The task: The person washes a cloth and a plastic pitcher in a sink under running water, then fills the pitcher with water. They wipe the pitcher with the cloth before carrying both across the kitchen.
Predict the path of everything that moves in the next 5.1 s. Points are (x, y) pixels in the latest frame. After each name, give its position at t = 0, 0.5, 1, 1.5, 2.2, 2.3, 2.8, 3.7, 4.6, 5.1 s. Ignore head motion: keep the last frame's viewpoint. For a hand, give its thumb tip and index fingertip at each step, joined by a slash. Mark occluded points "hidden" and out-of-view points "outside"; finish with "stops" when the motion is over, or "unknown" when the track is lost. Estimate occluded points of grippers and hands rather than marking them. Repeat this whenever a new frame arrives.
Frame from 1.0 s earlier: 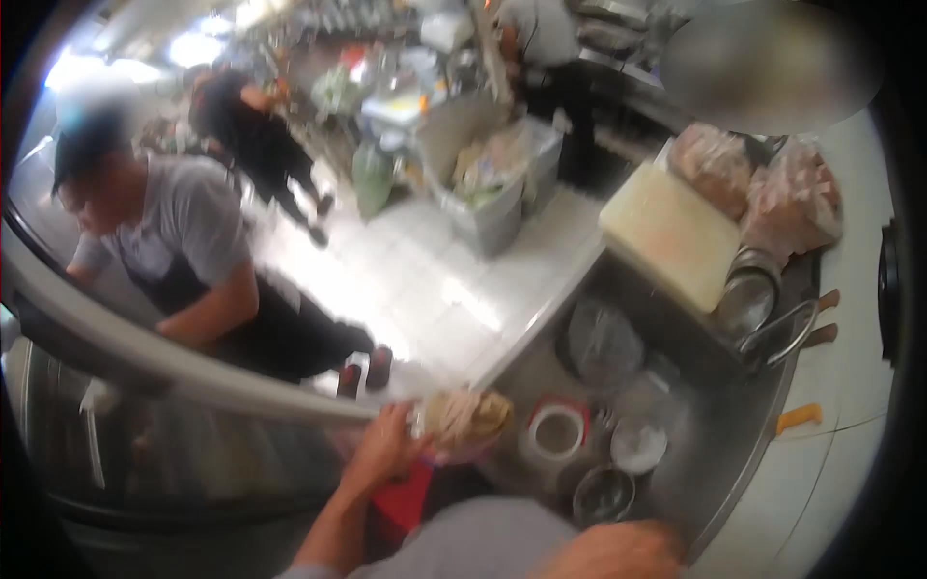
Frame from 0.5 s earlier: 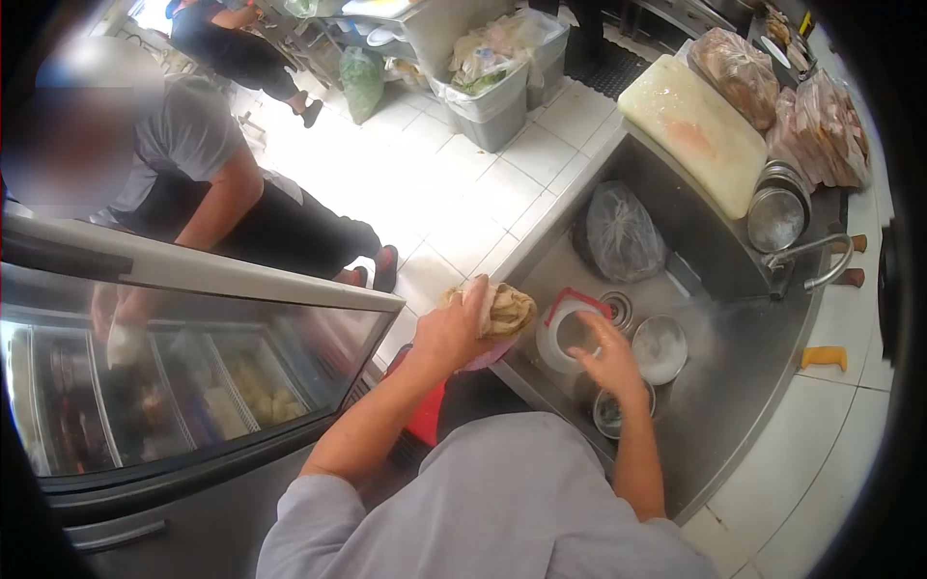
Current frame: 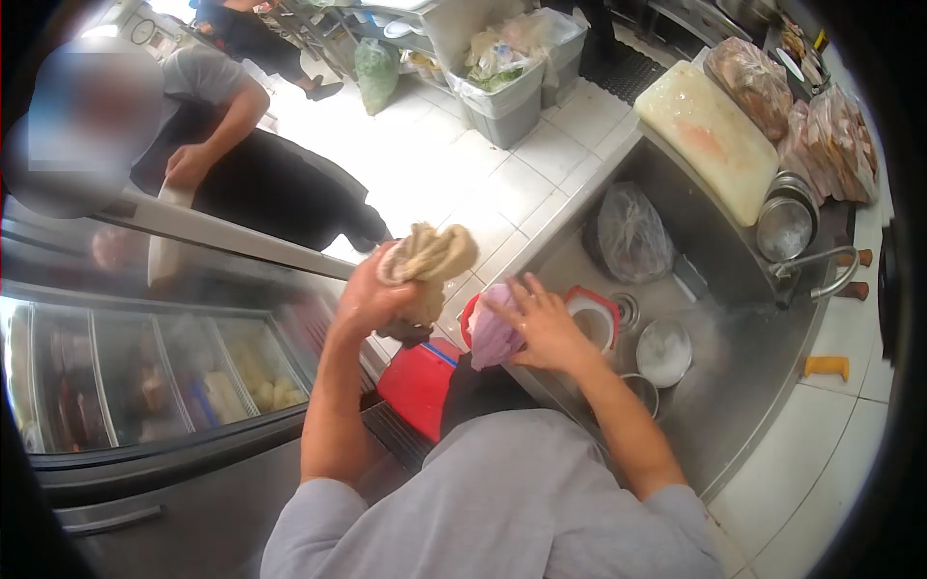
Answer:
beige cloth: (426, 271) (446, 381) (460, 375) (469, 366) (377, 383) (362, 393) (325, 356) (265, 279) (230, 308) (223, 219)
pink cloth: (494, 327) (467, 339) (510, 300) (614, 324) (608, 319) (596, 318) (594, 237) (338, 149) (252, 152) (215, 138)
round red lid: (469, 320) (469, 320) (489, 341) (510, 337) (377, 354) (354, 374) (298, 312) (266, 220) (199, 254) (196, 184)
white plastic pitcher with red handle: (588, 324) (588, 324) (588, 324) (588, 324) (571, 336) (564, 339) (551, 254) (362, 161) (260, 163) (221, 145)
left hand: (418, 287)/(415, 251) (433, 397)/(440, 350) (456, 390)/(467, 351) (470, 384)/(478, 354) (393, 385)/(381, 370) (375, 395)/(361, 384) (341, 344)/(330, 340) (263, 273)/(267, 265) (225, 306)/(226, 305) (221, 215)/(222, 215)
right hand: (515, 360)/(493, 301) (486, 337)/(476, 320) (520, 304)/(508, 275) (611, 322)/(609, 313) (607, 307)/(605, 304) (596, 310)/(597, 303) (625, 270)/(650, 237) (338, 172)/(354, 165) (281, 169)/(289, 161) (239, 145)/(246, 139)

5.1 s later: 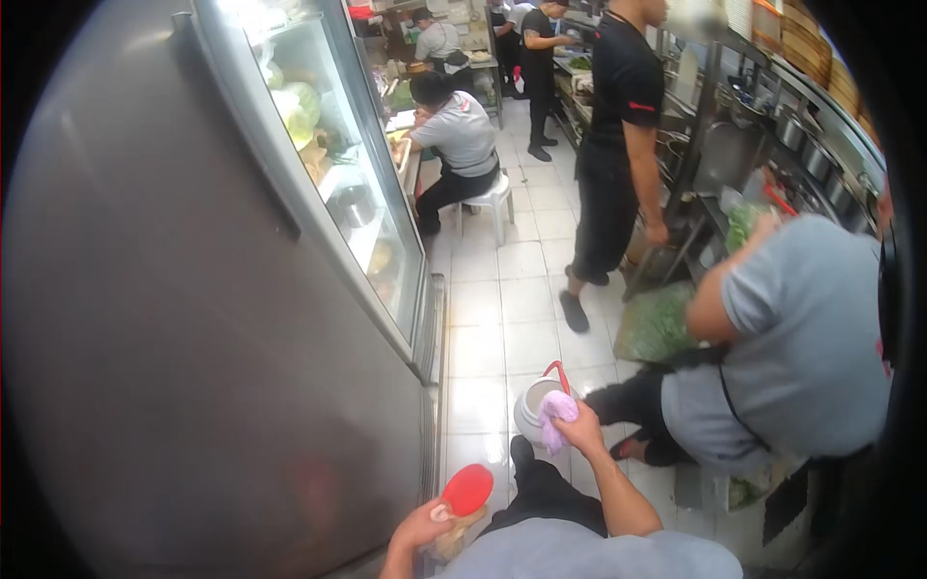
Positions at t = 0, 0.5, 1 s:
beige cloth: (455, 536) (429, 400) (455, 212)
pink cloth: (558, 417) (512, 270) (532, 187)
round red lid: (468, 491) (432, 356) (477, 196)
white plastic pitcher with red handle: (542, 408) (504, 274) (522, 180)
left hand: (454, 524)/(451, 511) (428, 386)/(420, 378) (460, 209)/(462, 203)
right hand: (555, 419)/(567, 409) (508, 267)/(517, 263) (529, 182)/(536, 183)

